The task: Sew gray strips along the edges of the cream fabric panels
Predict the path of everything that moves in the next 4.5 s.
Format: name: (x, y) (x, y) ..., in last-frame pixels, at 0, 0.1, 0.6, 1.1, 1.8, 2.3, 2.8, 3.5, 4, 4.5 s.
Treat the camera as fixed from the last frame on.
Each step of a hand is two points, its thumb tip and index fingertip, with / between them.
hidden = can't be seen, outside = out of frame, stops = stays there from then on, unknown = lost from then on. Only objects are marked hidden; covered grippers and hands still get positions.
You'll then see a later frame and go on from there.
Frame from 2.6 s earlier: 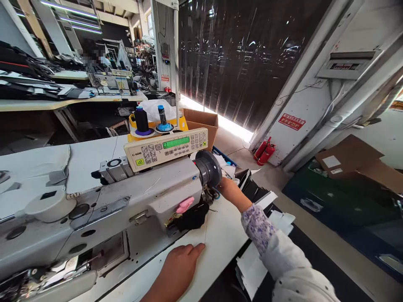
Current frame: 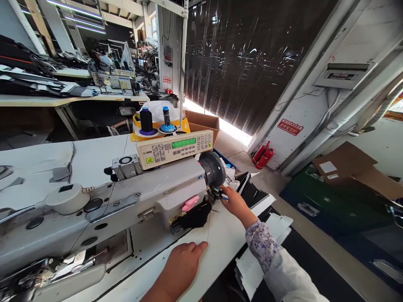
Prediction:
blue thread snips: (220, 194) (220, 191) (218, 189) (216, 204) outside outside outside (81, 293) outside outside
left hand: (190, 256)/(205, 244) (190, 256)/(205, 243) (192, 256)/(206, 246) (178, 275)/(189, 267) outside outside outside outside outside outside/(79, 297)
right hand: (221, 195)/(217, 187) (224, 195)/(219, 186) (223, 190)/(220, 186) (208, 214)/(213, 214) outside outside outside (92, 289)/(81, 285) outside/(81, 298) (112, 268)/(103, 269)

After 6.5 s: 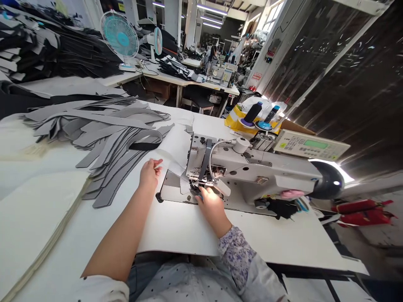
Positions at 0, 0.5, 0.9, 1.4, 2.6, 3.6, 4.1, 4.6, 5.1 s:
blue thread snips: hidden (210, 196) (218, 203) (196, 217) (186, 236) (256, 188) stops
gray fabric strip: (184, 184) (184, 184) (184, 188) (181, 203) (185, 211) (187, 215) (185, 213) (186, 208) (185, 198)
cream fabric panel: (174, 150) (174, 150) (174, 155) (169, 168) (168, 169) (168, 169) (168, 168) (168, 164) (167, 158)
left hand: (152, 160)/(155, 162) (142, 238)/(147, 243) (182, 193)/(182, 188) (173, 217)/(178, 219) (180, 198)/(182, 202) (172, 203)/(184, 201) (176, 199)/(184, 199) (179, 197)/(186, 196) (181, 192)/(187, 191)
right hand: (198, 196)/(199, 188) (207, 196)/(208, 190) (215, 188)/(213, 189) (200, 218)/(190, 210) (195, 234)/(186, 222) (248, 189)/(266, 179) (189, 236)/(184, 226) (188, 223)/(185, 221) (187, 210)/(183, 208)

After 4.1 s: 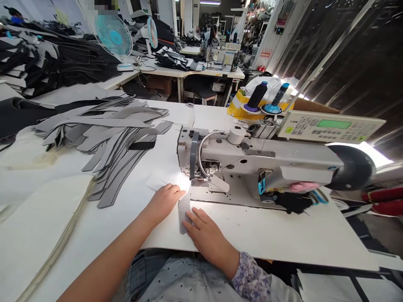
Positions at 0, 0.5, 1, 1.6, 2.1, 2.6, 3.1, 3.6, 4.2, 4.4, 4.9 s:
gray fabric strip: (184, 211) (185, 205) (185, 195) (187, 186) (187, 181) hidden hidden hidden hidden hidden hidden
cream fabric panel: (163, 166) (163, 162) (162, 155) (162, 150) (167, 142) (169, 140) (171, 137) (171, 137) hidden hidden hidden
gray strip with black underside: (142, 145) (142, 145) (142, 145) (142, 145) (142, 145) (142, 145) (136, 143) (164, 205) (184, 234) stops
left hand: (174, 197)/(183, 196) (178, 195)/(185, 193) (180, 189)/(187, 187) (184, 183)/(187, 183) (183, 177)/(185, 176) unknown
right hand: (188, 233)/(183, 223) (187, 220)/(184, 218) (186, 207)/(182, 205) (188, 199)/(182, 196) (192, 199)/(184, 191) (199, 201)/(188, 196) (199, 215)/(189, 211) (173, 221)/(161, 214) (189, 241)/(179, 233) (190, 237)/(179, 229) (188, 235)/(178, 226)

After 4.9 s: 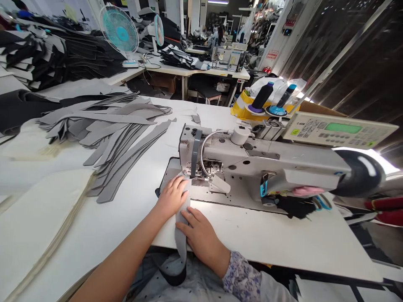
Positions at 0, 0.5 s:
right hand: (187, 234)/(177, 225) (184, 221)/(175, 213)

